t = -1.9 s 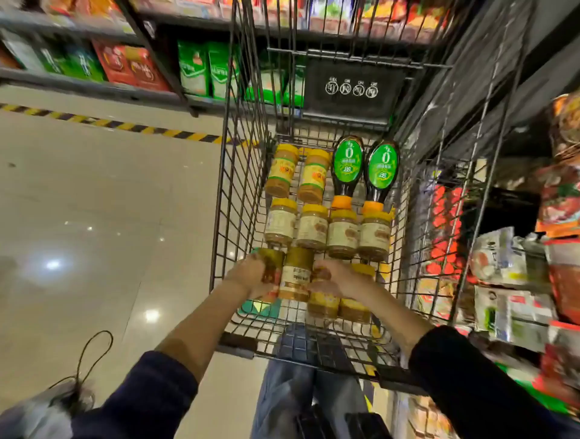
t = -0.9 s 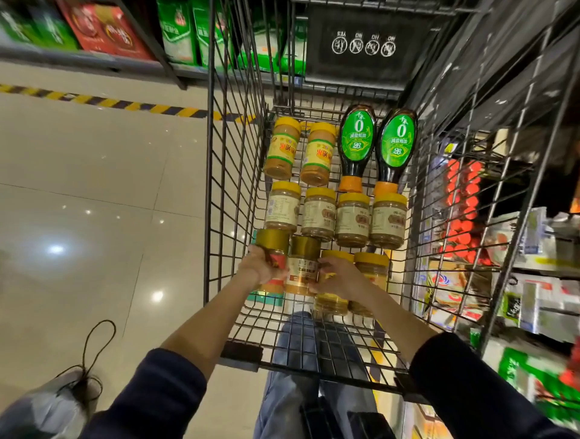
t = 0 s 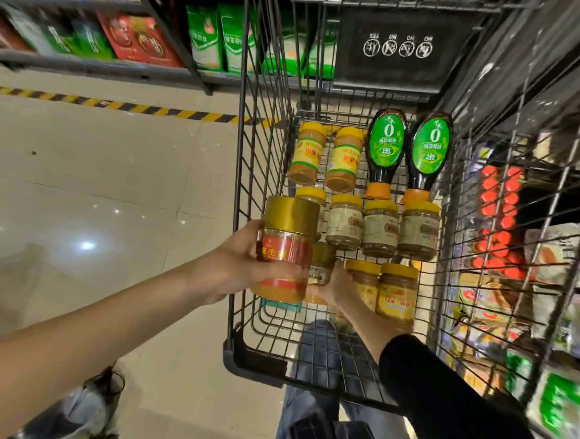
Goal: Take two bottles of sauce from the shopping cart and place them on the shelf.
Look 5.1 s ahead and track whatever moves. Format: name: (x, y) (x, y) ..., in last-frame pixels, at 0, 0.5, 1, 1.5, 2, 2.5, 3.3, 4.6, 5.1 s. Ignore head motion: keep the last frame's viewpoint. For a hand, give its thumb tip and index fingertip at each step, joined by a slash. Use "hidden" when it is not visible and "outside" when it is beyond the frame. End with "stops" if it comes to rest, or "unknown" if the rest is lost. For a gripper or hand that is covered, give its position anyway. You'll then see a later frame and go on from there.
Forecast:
gold-lidded jar with red label: (285, 249) (282, 252) (304, 265) hidden hidden hidden hidden hidden hidden
gold-lidded jar with white label: (320, 272) (318, 273) (366, 257) hidden hidden hidden hidden hidden hidden
left hand: (303, 272)/(297, 223) (301, 278)/(290, 223) (361, 331)/(302, 215) unknown
right hand: (300, 291)/(325, 269) (301, 290)/(316, 270) (345, 288)/(355, 243) unknown

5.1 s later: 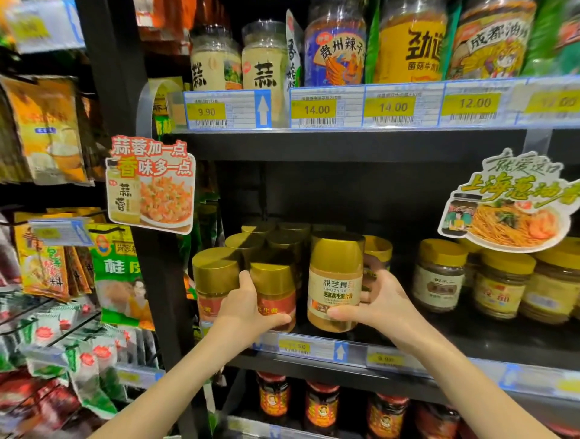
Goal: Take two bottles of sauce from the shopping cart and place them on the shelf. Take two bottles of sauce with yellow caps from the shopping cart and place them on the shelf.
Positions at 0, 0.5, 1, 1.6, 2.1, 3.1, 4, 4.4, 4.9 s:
gold-lidded jar with white label: (335, 284) (333, 284) (320, 291) (318, 296) (316, 301) (318, 324) hidden hidden hidden
left hand: (292, 313)/(258, 279) (294, 312)/(263, 268) (260, 364)/(248, 314) (242, 386)/(236, 338) (225, 414)/(228, 340) outside/(222, 429) unknown
right hand: (328, 317)/(345, 255) (323, 316)/(345, 256) (314, 321)/(328, 268) (314, 327)/(328, 270) (311, 331)/(323, 275) outside/(352, 381) outside outside outside

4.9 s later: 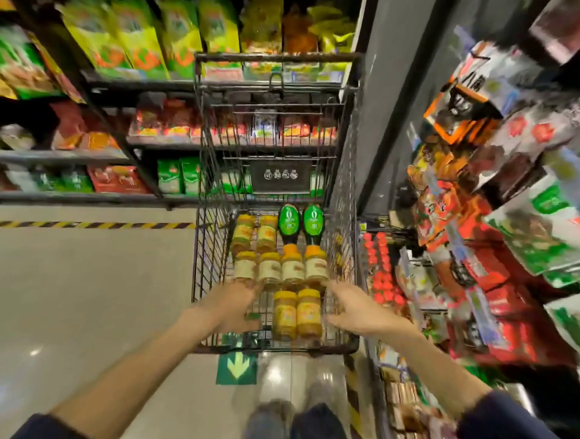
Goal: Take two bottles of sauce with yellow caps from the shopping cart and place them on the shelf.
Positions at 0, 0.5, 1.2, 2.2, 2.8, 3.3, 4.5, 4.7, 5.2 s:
yellow-capped jar with yellow label: (285, 314) (285, 314) (286, 317) (265, 294) (267, 265) (306, 186) hidden hidden hidden
yellow-capped jar with yellow label: (309, 312) (309, 312) (309, 309) (306, 307) (321, 266) (406, 205) hidden hidden hidden
left hand: (264, 322)/(263, 284) (279, 320)/(265, 310) (301, 327)/(287, 323) (276, 308)/(271, 297) (279, 288)/(270, 268) (325, 234)/(307, 181) unknown
right hand: (322, 314)/(323, 281) (302, 310)/(305, 292) (302, 319)/(313, 304) (292, 318)/(308, 316) (311, 292)/(320, 270) (375, 246)/(402, 206) unknown

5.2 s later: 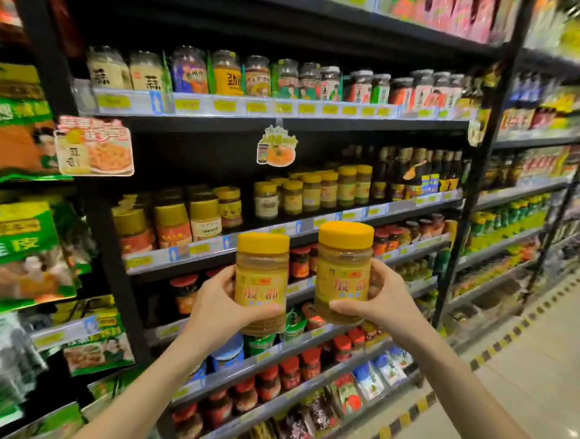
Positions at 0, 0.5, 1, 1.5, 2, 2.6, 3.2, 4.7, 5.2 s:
yellow-capped jar with yellow label: (262, 283) (243, 233) (205, 227) (202, 224) (205, 225) (215, 227) (265, 220) (265, 206) (261, 207)
yellow-capped jar with yellow label: (343, 272) (297, 222) (253, 201) (234, 210) (233, 214) (234, 213) (236, 208) stops
left hand: (282, 312)/(260, 273) (258, 256)/(244, 226) (223, 248)/(204, 223) (219, 243)/(196, 219) (226, 240)/(195, 222) (234, 241)/(205, 221) (279, 235)/(259, 217) (247, 242)/(233, 221) (247, 243)/(233, 222)
right hand: (332, 310)/(343, 264) (288, 244)/(299, 213) (247, 221)/(256, 195) (233, 225)/(237, 203) (233, 233)/(234, 209) (228, 222)/(230, 209) (265, 208)/(238, 197) (265, 207)/(246, 187) (260, 208)/(244, 186)

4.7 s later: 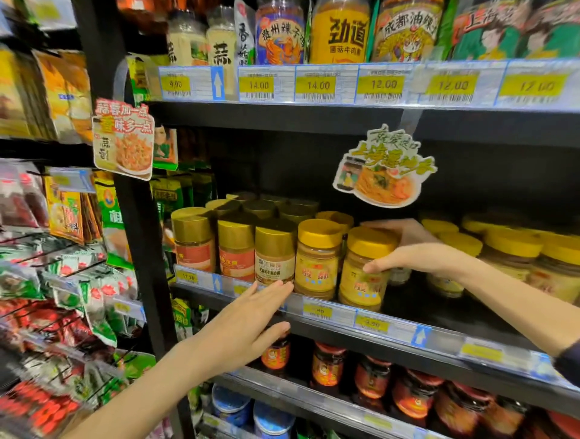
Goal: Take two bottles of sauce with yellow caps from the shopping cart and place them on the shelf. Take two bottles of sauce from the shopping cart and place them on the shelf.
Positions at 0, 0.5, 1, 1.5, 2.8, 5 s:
left hand: (294, 322)/(299, 274) (296, 322)/(299, 275) (215, 358)/(230, 305) outside outside outside
right hand: (361, 273)/(355, 224) (358, 268)/(355, 222) (346, 336)/(337, 273) outside/(21, 427) outside outside

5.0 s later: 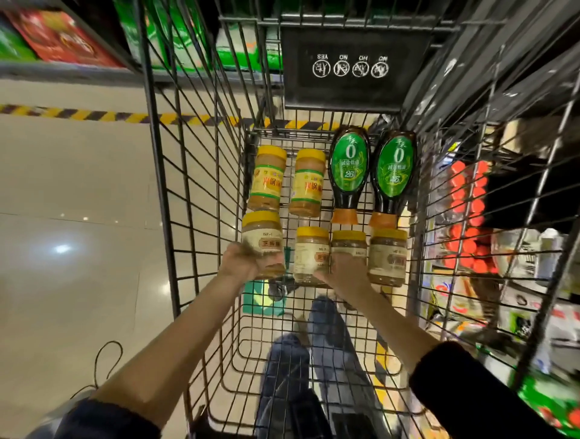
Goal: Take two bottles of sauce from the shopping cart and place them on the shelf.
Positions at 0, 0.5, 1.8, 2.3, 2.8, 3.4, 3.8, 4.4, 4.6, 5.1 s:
yellow-capped sesame paste jar with cream label: (312, 256) (303, 247) (551, 286) hidden hidden hidden hidden hidden hidden hidden
left hand: (279, 256)/(260, 250) (279, 263)/(273, 246) (299, 373)/(283, 241) unknown
right hand: (314, 271)/(325, 264) (277, 262)/(307, 256) (446, 346)/(486, 239) unknown

